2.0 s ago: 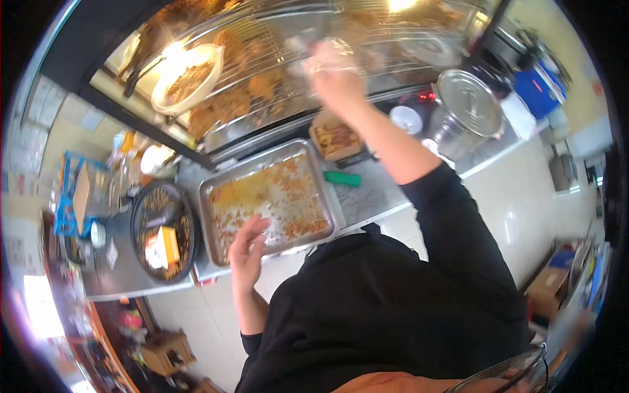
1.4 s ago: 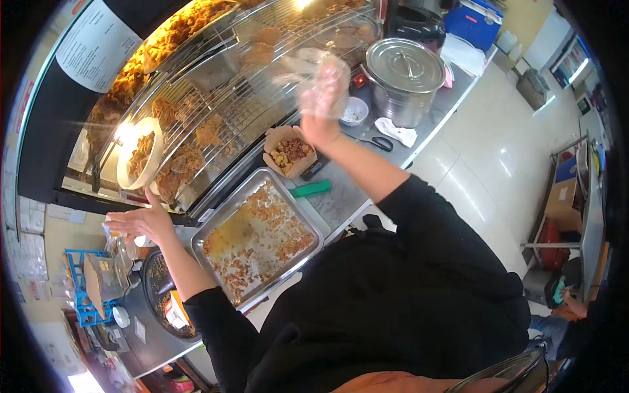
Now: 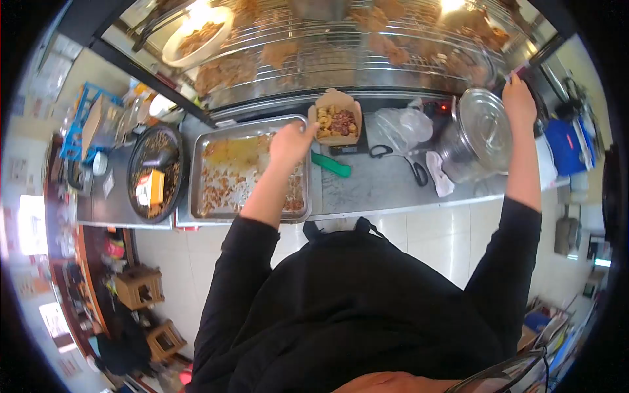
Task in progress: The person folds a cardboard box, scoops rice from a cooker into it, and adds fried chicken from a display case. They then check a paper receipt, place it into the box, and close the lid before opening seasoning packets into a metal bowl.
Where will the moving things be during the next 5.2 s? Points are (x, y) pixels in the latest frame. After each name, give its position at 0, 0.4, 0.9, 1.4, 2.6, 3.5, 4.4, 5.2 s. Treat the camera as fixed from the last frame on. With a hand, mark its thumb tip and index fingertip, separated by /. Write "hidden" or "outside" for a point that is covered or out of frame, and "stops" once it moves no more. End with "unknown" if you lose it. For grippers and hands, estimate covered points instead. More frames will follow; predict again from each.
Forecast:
brown cardboard food box: (336, 120) (344, 119) (307, 149) (169, 299) (109, 219) (107, 190) stops
white, orange and green printed takeaway box: (149, 188) (149, 188) (149, 188) (149, 188) (122, 169) stops
paper order receipt: hidden hidden hidden hidden hidden outside (111, 132) (93, 182)
left hand: (313, 127)/(301, 125) (330, 124)/(323, 128) (287, 170)/(288, 172) (169, 314)/(177, 309) (108, 228)/(113, 226) (87, 203)/(86, 203) (90, 202)/(96, 205) (87, 214)/(85, 210)
right hand: (508, 82)/(510, 69) (431, 146)/(428, 131) (390, 138)/(382, 127) (160, 221)/(149, 218) (117, 192)/(118, 190) unknown

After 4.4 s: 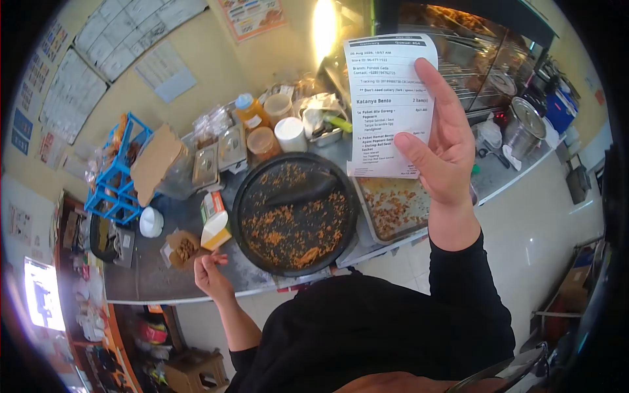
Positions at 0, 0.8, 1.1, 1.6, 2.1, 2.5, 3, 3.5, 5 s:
brown cardboard food box: (183, 250) (183, 250) (183, 250) (187, 249) (157, 266) (135, 266) (132, 269) (138, 264) (132, 266)
paper order receipt: (389, 106) (160, 261) (149, 264) (149, 247) (123, 257) (109, 261) (103, 261) (159, 277) (156, 292)
left hand: (202, 255)/(214, 260) (166, 283)/(161, 277) (158, 270)/(154, 265) (184, 259)/(191, 268) (150, 273)/(158, 279) (131, 273)/(139, 275) (129, 277)/(136, 278) (137, 274)/(142, 281) (125, 275)/(129, 273)
right hand: (399, 139)/(418, 64) (180, 278)/(167, 223) (163, 282)/(148, 238) (157, 264)/(149, 221) (126, 270)/(121, 240) (111, 271)/(105, 246) (105, 270)/(100, 247) (156, 276)/(154, 267) (102, 244)/(107, 245)

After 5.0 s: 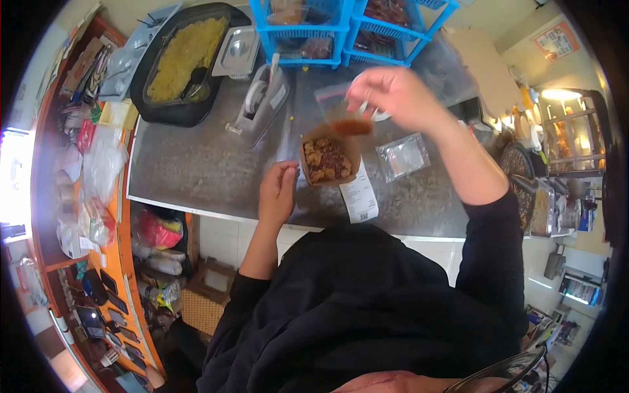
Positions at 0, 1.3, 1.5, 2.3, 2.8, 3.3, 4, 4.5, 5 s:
brown cardboard food box: (328, 158) (328, 172) (328, 168) (327, 171) (328, 170) (330, 179) (337, 186) (344, 178) (348, 160)
left hand: (291, 169)/(295, 167) (336, 199)/(318, 169) (343, 185)/(316, 149) (334, 187)/(309, 156) (334, 188)/(309, 157) (320, 172)/(315, 173) (333, 180)/(328, 179) (341, 204)/(340, 183) (353, 179)/(336, 149)
right hand: (355, 91)/(350, 96) (335, 174)/(342, 152) (340, 175)/(331, 153) (328, 176)/(320, 173) (330, 176)/(321, 173) (330, 178)/(324, 171) (339, 184)/(339, 176) (374, 180)/(387, 186) (374, 169)/(378, 168)

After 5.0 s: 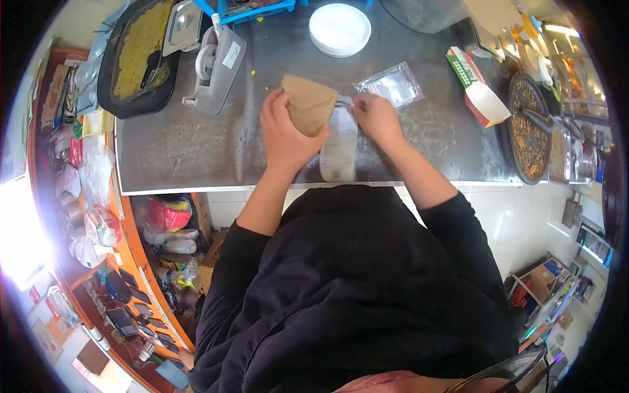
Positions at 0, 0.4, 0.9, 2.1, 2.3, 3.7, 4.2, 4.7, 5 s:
brown cardboard food box: (309, 104) (322, 92) (313, 96) stops
white, orange and green printed takeaway box: (478, 88) (478, 88) (426, 81) hidden hidden hidden hidden hidden hidden
white sticker label: hidden hidden hidden hidden hidden (97, 257) (88, 256) (79, 251) (79, 245)
left hand: (323, 125)/(293, 94) (336, 114)/(303, 83) (260, 179)/(255, 182) (123, 282)/(121, 284) (111, 269)/(113, 273) (100, 258)/(98, 252) (100, 263)/(98, 256) stops
right hand: (353, 109)/(358, 107) (436, 86)/(441, 68) (413, 131)/(419, 126) (101, 259)/(100, 262) (107, 277)/(105, 280) (93, 253)/(94, 251) (88, 257)/(88, 257) (90, 260)/(79, 249) (96, 258)/(82, 246)

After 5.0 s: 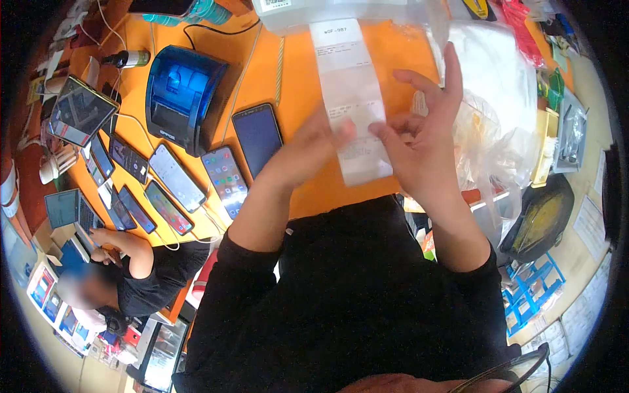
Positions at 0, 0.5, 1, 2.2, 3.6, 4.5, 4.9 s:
strip of printed labels: (352, 101) (350, 63) (337, 72) hidden hidden (479, 338) (479, 338)
white sticker label: (438, 28) hidden hidden (478, 344) (458, 355) (457, 327) (456, 317)
white sticker label: (356, 117) (342, 43) (346, 53) (480, 330) (463, 339) (468, 318) (467, 318)
green and orange sauce sachet: hidden hidden hidden hidden (567, 210) (468, 291) (468, 291)
left hand: (360, 128)/(364, 96) (362, 73)/(361, 45) (353, 83)/(352, 56) (565, 125)/(573, 114) (574, 221)/(576, 225) (485, 284)/(489, 281) (483, 276)/(485, 281)
right hand: (384, 125)/(441, 53) (368, 41)/outside (364, 50)/outside (477, 331)/(473, 343) (457, 343)/(452, 354) (468, 314)/(463, 314) (465, 318)/(461, 319)

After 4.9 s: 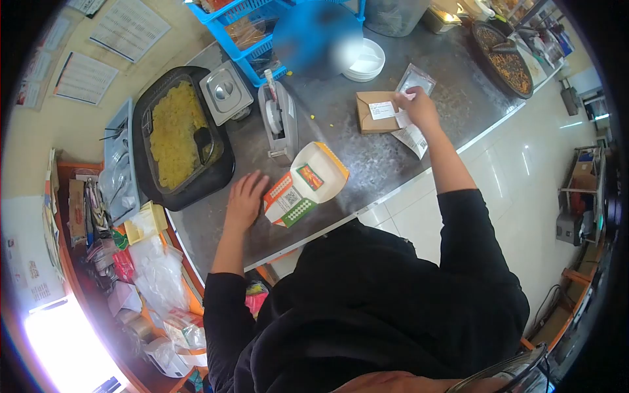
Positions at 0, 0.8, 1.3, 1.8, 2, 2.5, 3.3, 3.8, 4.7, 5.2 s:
white, orange and green printed takeaway box: (306, 184) (319, 174) (323, 182) (374, 217) (443, 218) (521, 224) (510, 121) (477, 83) hidden hidden
white sticker label: (404, 118) (363, 228) (318, 204) hidden hidden hidden hidden hidden hidden hidden
green and orange sauce sachet: (311, 177) hidden hidden (365, 184) (438, 190) (526, 217) (504, 111) (459, 72) hidden hidden
left hand: (259, 195)/(267, 180) (306, 200)/(309, 192) (312, 204)/(316, 192) (359, 210)/(357, 206) (435, 224)/(437, 212) (531, 213)/(542, 208) (517, 119)/(514, 119) (485, 110)/(470, 114) (555, 246)/(553, 244) (554, 225)/(552, 221)
right hand: (397, 96)/(411, 94) (365, 230)/(382, 198) (343, 194)/(358, 181) (402, 257)/(401, 257) (476, 244)/(482, 227) (533, 237)/(523, 234) (552, 246)/(545, 244) (559, 268)/(553, 266) (535, 296)/(531, 294) (554, 287)/(550, 286)

